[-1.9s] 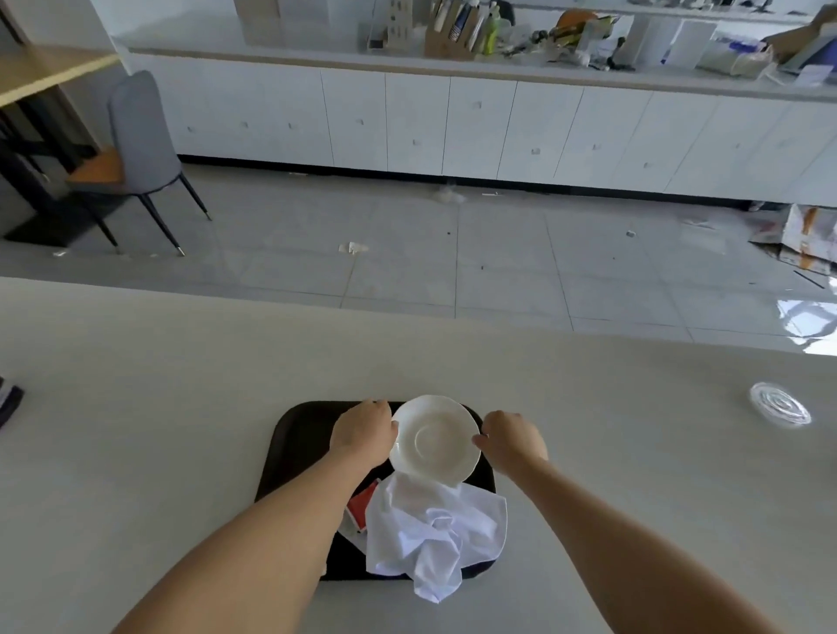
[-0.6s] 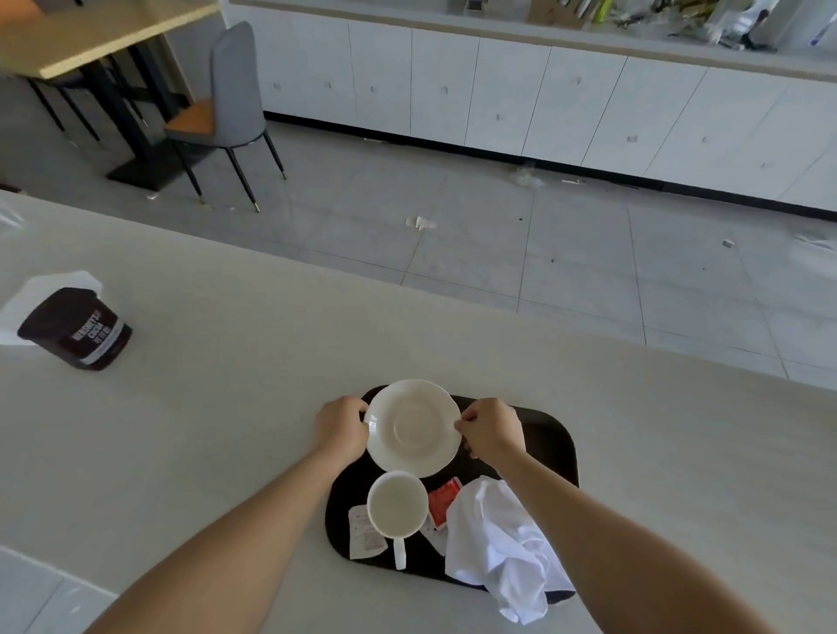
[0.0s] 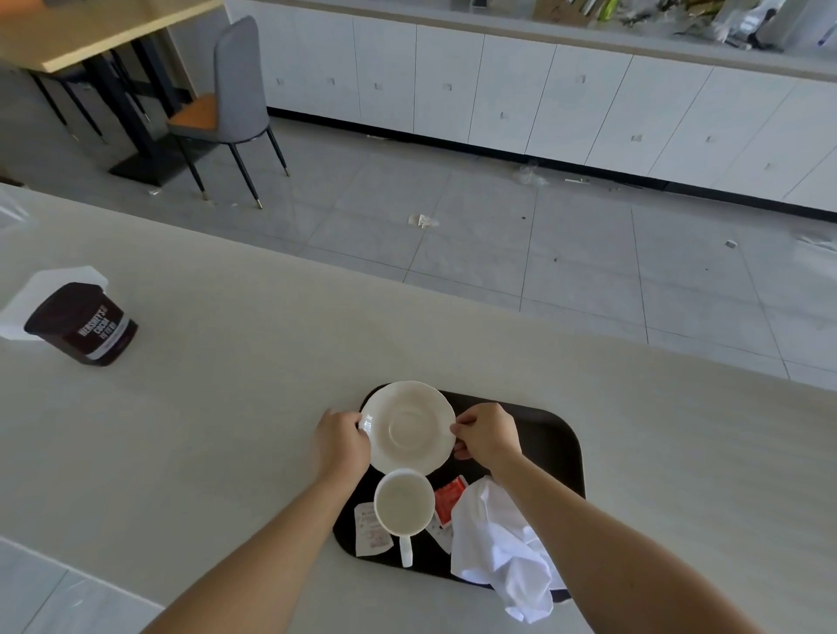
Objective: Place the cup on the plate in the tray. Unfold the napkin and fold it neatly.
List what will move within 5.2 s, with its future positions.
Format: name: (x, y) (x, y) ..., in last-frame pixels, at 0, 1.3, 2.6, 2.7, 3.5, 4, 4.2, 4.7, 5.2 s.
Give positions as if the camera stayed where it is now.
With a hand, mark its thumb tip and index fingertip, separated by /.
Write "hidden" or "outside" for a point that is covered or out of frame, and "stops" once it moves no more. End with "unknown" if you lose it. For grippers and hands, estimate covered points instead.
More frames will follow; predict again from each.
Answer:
white cup: (404, 505) (411, 504) (412, 409) (409, 409) (405, 414) (398, 417) stops
white cloth napkin: (505, 545) (505, 545) (505, 545) (505, 545) (505, 545) (505, 545) (505, 545) (517, 545) (700, 565)
left hand: (347, 440)/(356, 441) (323, 462)/(315, 429) (324, 460)/(315, 427) (323, 460)/(315, 426) (325, 460)/(315, 426) (312, 475)/(307, 444) (357, 499)/(361, 479) (489, 522)/(493, 493) (624, 494)/(638, 471)
right hand: (458, 427)/(456, 428) (395, 550)/(419, 564) (397, 437)/(400, 460) (393, 436)/(396, 458) (385, 442)/(395, 459) (483, 461)/(482, 464) (514, 518)/(530, 464) (562, 549)/(559, 544) (751, 543)/(765, 548)

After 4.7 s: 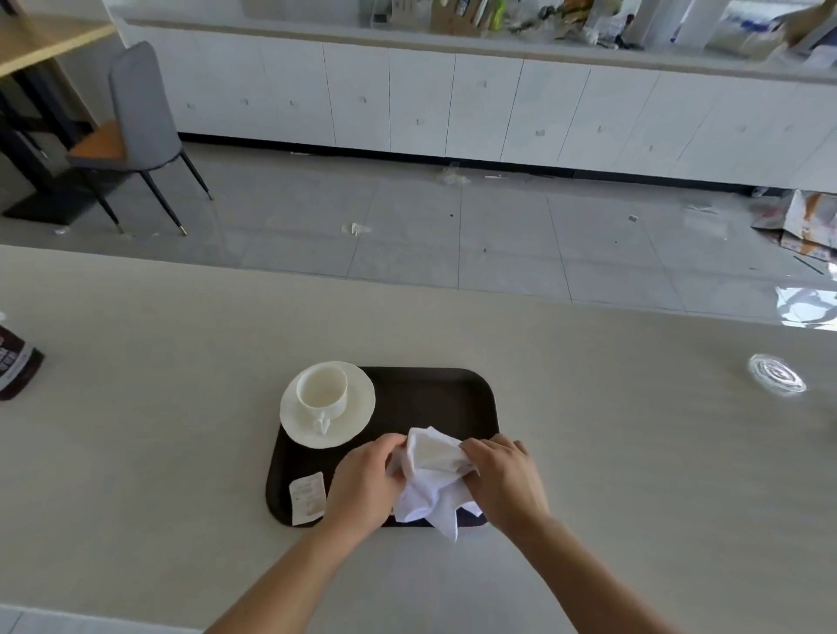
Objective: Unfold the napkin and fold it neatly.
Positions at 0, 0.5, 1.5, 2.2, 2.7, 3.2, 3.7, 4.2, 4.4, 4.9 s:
white cloth napkin: (434, 478) (584, 454) (704, 549) (730, 533) (706, 527) (678, 511) (654, 519) (653, 505) (653, 504) (670, 512)
left hand: (408, 464)/(410, 439) (510, 412)/(519, 389) (587, 466)/(587, 453) (593, 495)/(596, 503) (595, 476)/(578, 457) (568, 537)/(580, 511) (609, 510)/(580, 489) (628, 461)/(598, 416) (624, 461)/(598, 416) (624, 467)/(602, 426)
right hand: (476, 475)/(473, 471) (608, 428)/(610, 424) (811, 529)/(792, 507) (733, 517)/(741, 476) (717, 491)/(722, 456) (706, 451)/(711, 420) (722, 481)/(733, 452) (753, 530)/(753, 515) (747, 529)/(741, 497) (702, 476)/(707, 439)

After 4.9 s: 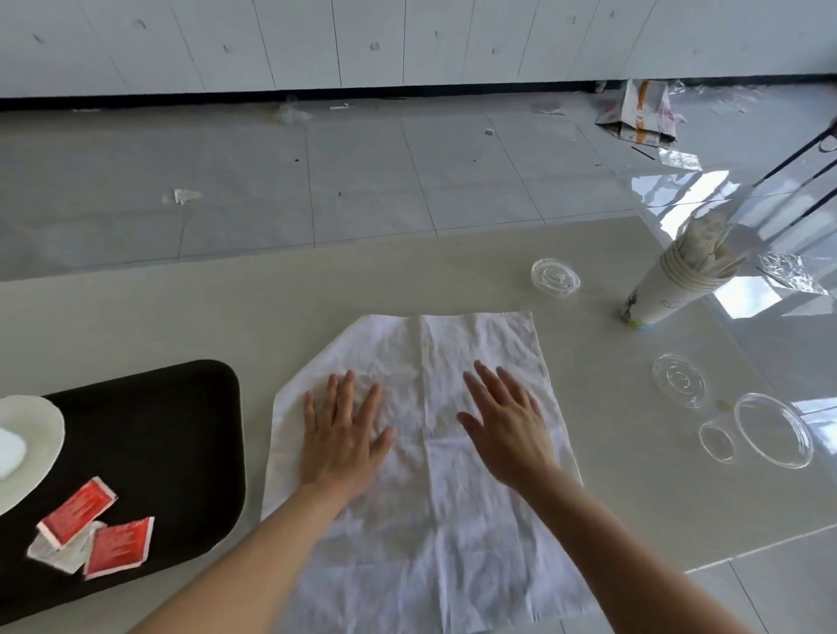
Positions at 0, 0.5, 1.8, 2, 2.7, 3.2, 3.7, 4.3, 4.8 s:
white cloth napkin: (426, 464) (423, 454) (415, 434) (420, 439) (420, 439) (421, 444) (420, 445) (421, 435) (414, 405)
left hand: (389, 425)/(372, 384) (332, 324)/(325, 356) (357, 406)/(340, 361) (361, 442)/(348, 394) (335, 564)/(335, 549) outside outside/(300, 590) (260, 524)/(270, 511) (256, 415)/(262, 397)
right hand: (460, 414)/(469, 371) (454, 414)/(466, 372) (454, 393)/(463, 348) (477, 414)/(487, 369) (541, 503)/(541, 465) (573, 519)/(571, 490) (575, 526)/(574, 515) (593, 490)/(588, 493) (545, 366)/(543, 370)

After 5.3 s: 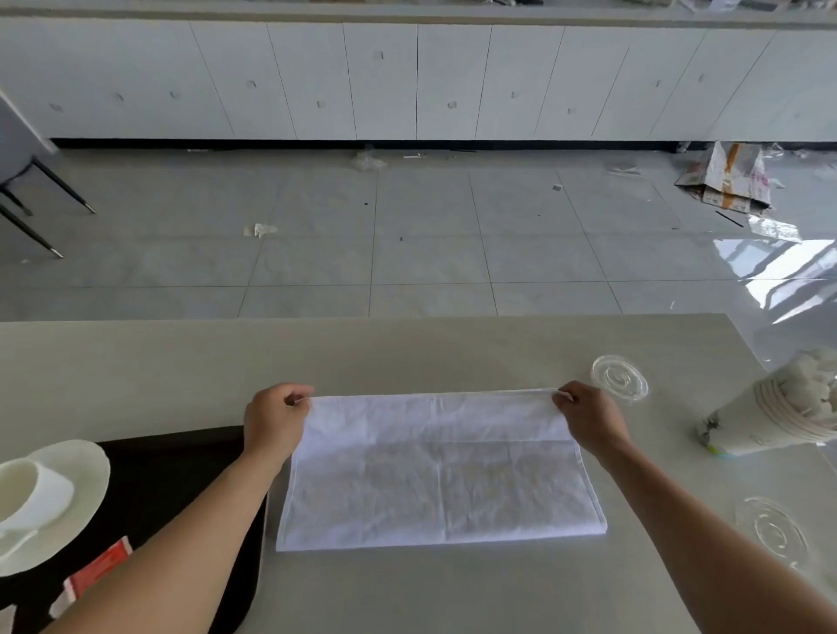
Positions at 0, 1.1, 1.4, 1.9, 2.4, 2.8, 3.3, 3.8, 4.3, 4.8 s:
white cloth napkin: (439, 468) (438, 478) (431, 520) (454, 537) (452, 546) (456, 551) (502, 562) (517, 515) (529, 525) (536, 523)
left hand: (304, 402)/(310, 391) (373, 512)/(358, 465) (366, 565)/(350, 511) (332, 602)/(282, 559) outside/(283, 628) (301, 623)/outside (449, 580)/(448, 582) (596, 601)/(608, 599) (606, 632)/(616, 620) (611, 605)/(600, 584)
right hand: (557, 396)/(556, 405) (501, 514)/(514, 461) (521, 565)/(533, 504) (540, 576)/(547, 513) (550, 578)/(550, 514) (545, 569)/(545, 513) (457, 442)/(453, 476) (559, 453)/(564, 451) (582, 476)/(585, 477) (594, 478)/(598, 475)

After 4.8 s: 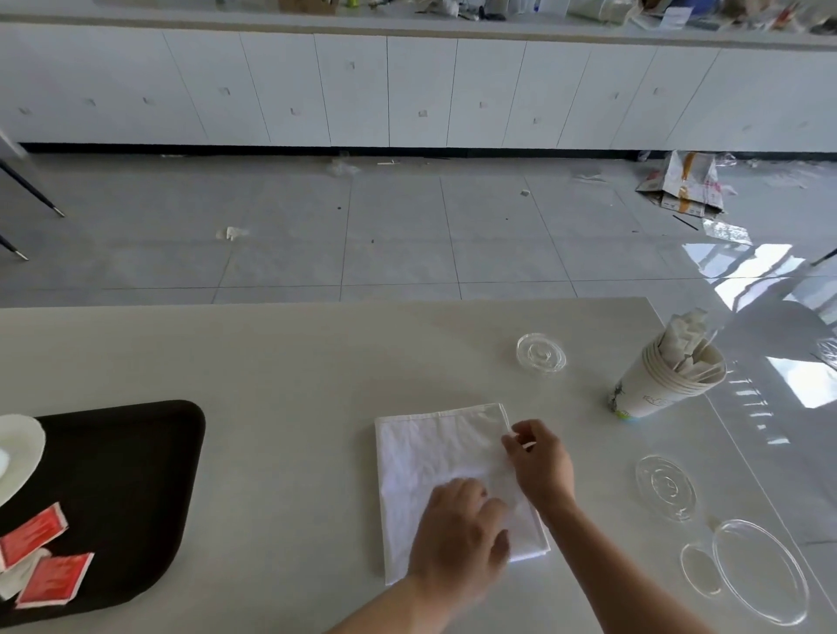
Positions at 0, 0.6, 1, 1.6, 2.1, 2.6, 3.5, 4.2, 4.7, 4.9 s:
white cloth napkin: (452, 481) (399, 494) (319, 517) (310, 517) (319, 517) (319, 546) (325, 528) (334, 511) (318, 515) (323, 517)
left hand: (501, 541)/(496, 525) (386, 520)/(363, 471) (296, 529)/(273, 472) (275, 609)/(272, 567) outside outside/(250, 624) (243, 527)/(231, 554) (249, 502)/(244, 521) (302, 524)/(289, 474) (304, 529)/(286, 479)
right hand: (507, 439)/(510, 437) (428, 500)/(447, 455) (346, 532)/(372, 480) (354, 550)/(373, 490) (391, 611)/(391, 565) (405, 598)/(400, 600) (398, 496)/(395, 495) (393, 465)/(389, 465) (318, 512)/(328, 466) (331, 513)/(346, 459)

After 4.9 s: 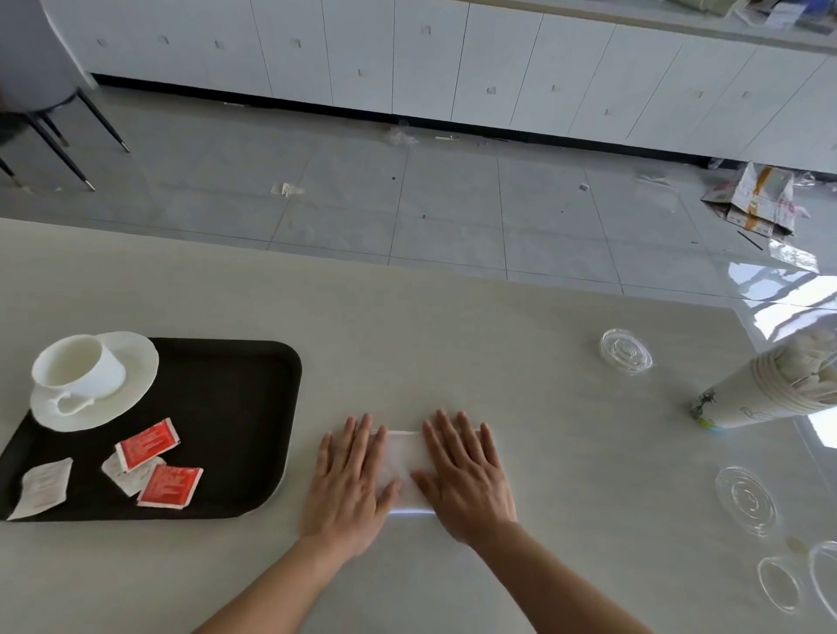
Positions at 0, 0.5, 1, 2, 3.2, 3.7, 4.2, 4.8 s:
white cloth napkin: (407, 472) (421, 470) (416, 470) (422, 468) (427, 476) (453, 468) stops
left hand: (393, 479)/(374, 431) (393, 479)/(375, 432) (385, 482)/(356, 427) (362, 495)/(347, 494) (385, 467)/(385, 474) (455, 482)/(458, 471) (486, 526)/(488, 522) (489, 569)/(489, 509)
right hand: (420, 469)/(433, 422) (443, 464)/(469, 416) (448, 473)/(468, 421) (403, 542)/(417, 488) (443, 470)/(438, 444) (452, 429)/(449, 453) (483, 449)/(483, 440) (490, 458)/(479, 431)

